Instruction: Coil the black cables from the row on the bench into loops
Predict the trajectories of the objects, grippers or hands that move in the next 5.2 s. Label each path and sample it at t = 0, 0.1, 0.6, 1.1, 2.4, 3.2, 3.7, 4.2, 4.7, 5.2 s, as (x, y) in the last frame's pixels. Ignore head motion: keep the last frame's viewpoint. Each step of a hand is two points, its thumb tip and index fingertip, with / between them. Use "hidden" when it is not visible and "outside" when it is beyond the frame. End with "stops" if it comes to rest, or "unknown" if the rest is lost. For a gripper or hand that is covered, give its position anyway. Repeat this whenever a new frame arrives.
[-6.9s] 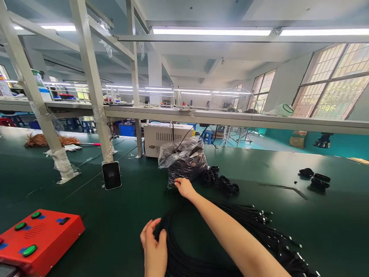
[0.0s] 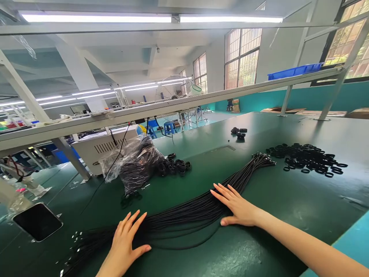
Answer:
bundle of black cables: (187, 213) (185, 214) (182, 200) (174, 210) stops
single black cable: hidden hidden hidden (183, 212) (183, 203) (202, 193) (210, 225) (227, 224) (211, 220) (189, 212)
left hand: (145, 242)/(143, 216) (146, 232)/(144, 216) unknown
right hand: (219, 225)/(210, 192) (211, 211)/(205, 185) (180, 222)/(174, 204) (183, 211)/(182, 210) (170, 244)/(156, 241) (187, 209)/(178, 208) (177, 227)/(172, 223) (177, 233)/(175, 241) unknown

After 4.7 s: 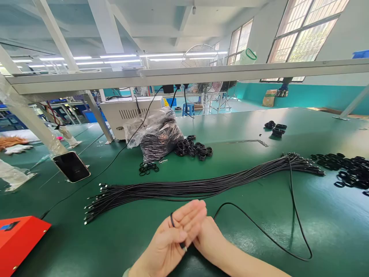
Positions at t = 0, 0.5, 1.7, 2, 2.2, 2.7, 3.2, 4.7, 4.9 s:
single black cable: (242, 212) (213, 195) (167, 230) (169, 221) (171, 228) (173, 231) (179, 232) (241, 262) (249, 265)
left hand: (188, 235)/(194, 201) (173, 213)/(180, 193) (165, 216)/(177, 195) (165, 200)/(171, 185) (170, 200)/(178, 191) (177, 205)/(198, 223) (196, 235)/(208, 241) (153, 193)/(161, 176) (168, 199)/(174, 184)

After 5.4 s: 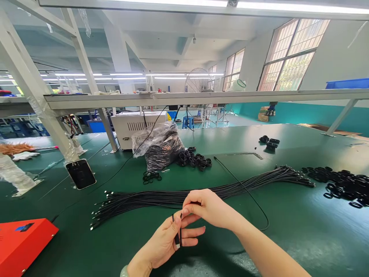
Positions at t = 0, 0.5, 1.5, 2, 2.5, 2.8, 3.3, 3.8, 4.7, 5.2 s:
single black cable: (231, 229) (227, 216) (228, 223) (187, 211) (171, 241) (178, 240) (180, 238) (169, 229) (180, 239) (165, 231)
left hand: (179, 213)/(195, 211) (179, 206)/(186, 210) (178, 203)/(188, 210) (185, 220)/(189, 242) (176, 210)/(189, 203) (182, 209)/(191, 201) (183, 209)/(203, 229) (172, 202)/(184, 196) (183, 214)/(197, 214) (169, 206)/(183, 201)
right hand: (188, 207)/(186, 214) (189, 212)/(181, 210) (184, 238)/(183, 228) (191, 203)/(191, 213) (184, 233)/(177, 240) (185, 250)/(180, 249) (190, 214)/(188, 219) (187, 225)/(182, 234) (190, 225)/(188, 227) (183, 214)/(175, 221)

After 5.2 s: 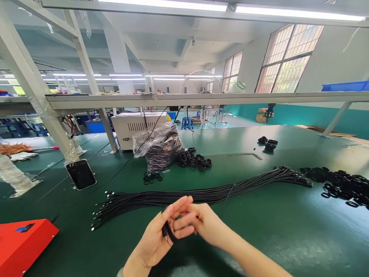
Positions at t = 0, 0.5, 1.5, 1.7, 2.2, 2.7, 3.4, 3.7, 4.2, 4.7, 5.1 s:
single black cable: (168, 229) (179, 228) (176, 220) (180, 229) (176, 215) (180, 220) (179, 219) (174, 228) (181, 237) (181, 222) (184, 222)
left hand: (172, 205)/(186, 200) (183, 209)/(190, 203) (179, 204)/(185, 197) (186, 211)/(193, 231) (174, 200)/(180, 212) (183, 210)/(191, 203) (181, 211)/(189, 208) (177, 217)/(182, 229) (188, 231)/(194, 254) (192, 229)/(191, 234) (181, 225)/(182, 224)
right hand: (186, 213)/(177, 220) (191, 236)/(190, 241) (190, 235)/(192, 247) (190, 208)/(194, 220) (186, 210)/(180, 213) (174, 235)/(172, 220) (176, 230)/(177, 224) (190, 226)/(181, 235) (188, 233)/(180, 232) (189, 219)/(182, 220) (191, 223)/(189, 223)

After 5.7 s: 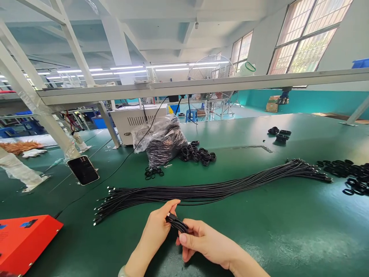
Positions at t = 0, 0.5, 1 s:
left hand: (174, 209)/(181, 200) (175, 204)/(178, 204) (184, 215)/(182, 206)
right hand: (180, 232)/(182, 238) (187, 211)/(183, 229) (213, 186)/(212, 191)

